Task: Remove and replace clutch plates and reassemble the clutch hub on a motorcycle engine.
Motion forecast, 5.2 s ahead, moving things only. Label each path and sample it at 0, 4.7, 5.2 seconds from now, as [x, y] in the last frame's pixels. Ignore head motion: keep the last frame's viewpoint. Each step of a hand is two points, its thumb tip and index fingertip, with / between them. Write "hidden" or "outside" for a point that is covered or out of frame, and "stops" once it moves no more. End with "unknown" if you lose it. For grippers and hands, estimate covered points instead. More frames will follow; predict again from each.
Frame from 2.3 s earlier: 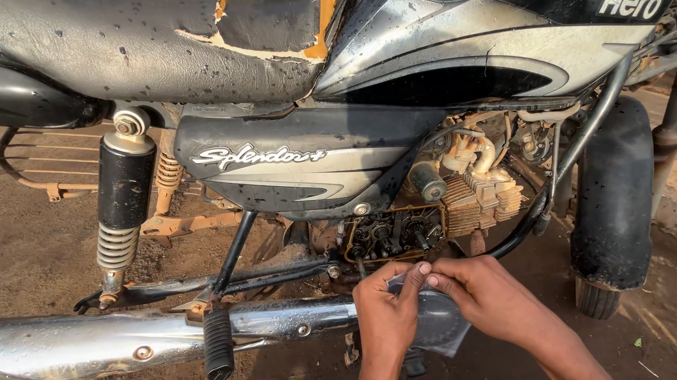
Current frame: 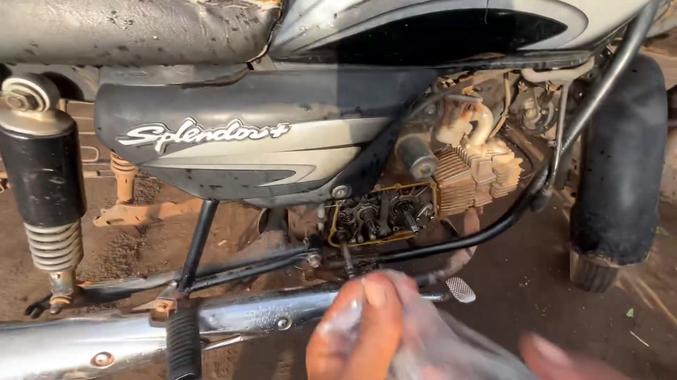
stack of steel clutch plates: [450, 359] hidden outside

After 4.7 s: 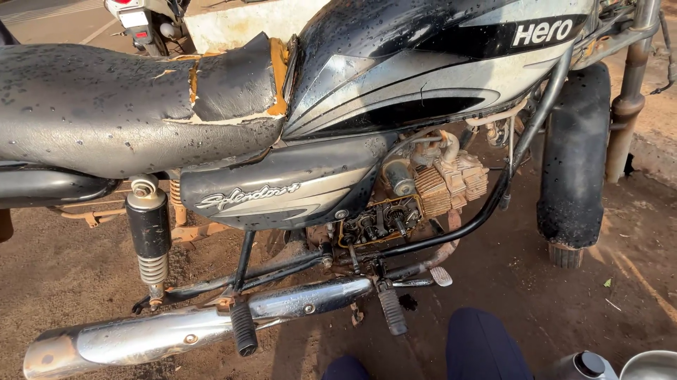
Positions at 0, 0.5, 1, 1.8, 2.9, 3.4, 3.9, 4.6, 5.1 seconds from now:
stack of steel clutch plates: hidden [478, 363] [304, 359] [261, 331] hidden hidden [263, 310] stops

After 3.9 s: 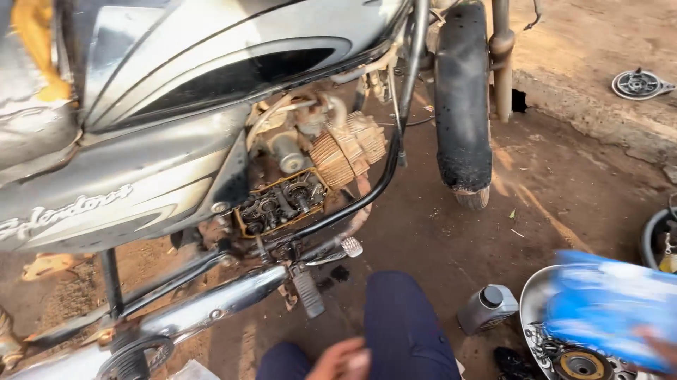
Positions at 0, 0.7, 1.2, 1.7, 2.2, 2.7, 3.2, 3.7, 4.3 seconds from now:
blue clutch plate box: [613, 306] outside outside outside outside outside outside stops
left hand: [372, 361]/[365, 337] outside outside outside outside outside outside outside outside
right hand: [596, 312]/[597, 308] outside/[408, 372] outside outside outside/[420, 373] outside outside [406, 368]/[408, 367] outside

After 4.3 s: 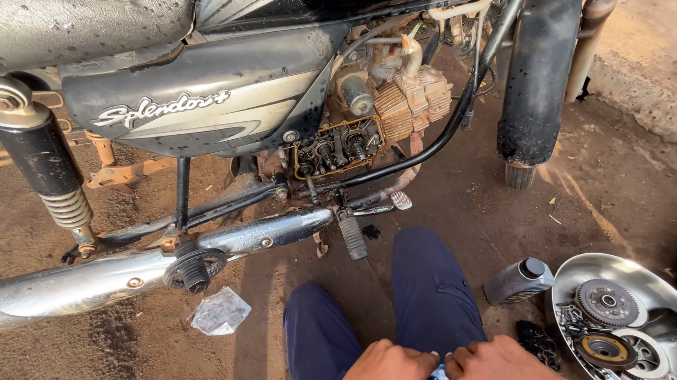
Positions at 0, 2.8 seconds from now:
left hand: [430, 369]/[432, 361] [374, 331]/[355, 301]
right hand: [461, 375]/[460, 363] [445, 297]/[428, 281]

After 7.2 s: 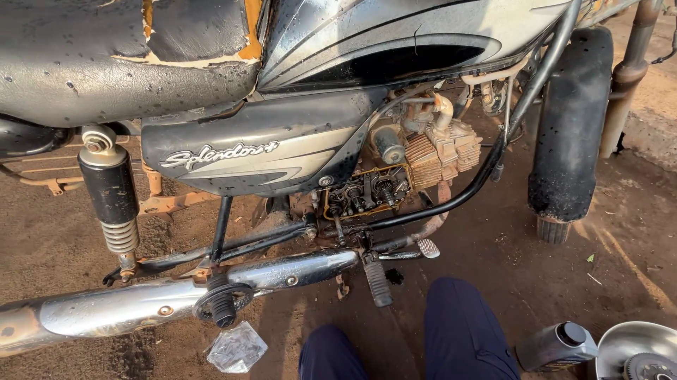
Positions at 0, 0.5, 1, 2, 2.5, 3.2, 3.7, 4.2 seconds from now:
stack of tabbed friction plates: hidden hidden hidden outside [443, 348] [396, 354] [368, 357] [304, 350]

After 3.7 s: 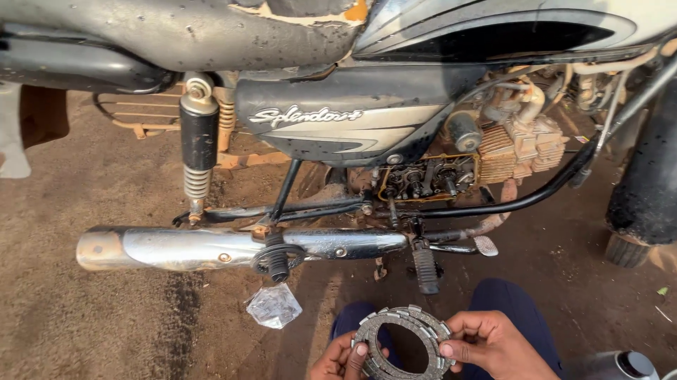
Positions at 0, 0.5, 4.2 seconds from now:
stack of tabbed friction plates: [402, 345] [324, 332] hidden
grey oil bottle: [619, 369] hidden [662, 343]
black bottle cap: [638, 364] hidden [670, 348]
left hand: [362, 343]/[362, 334] [310, 333]/[308, 325] unknown
right hand: [443, 345]/[440, 348] [347, 327]/[352, 308] [606, 344]/[633, 339]

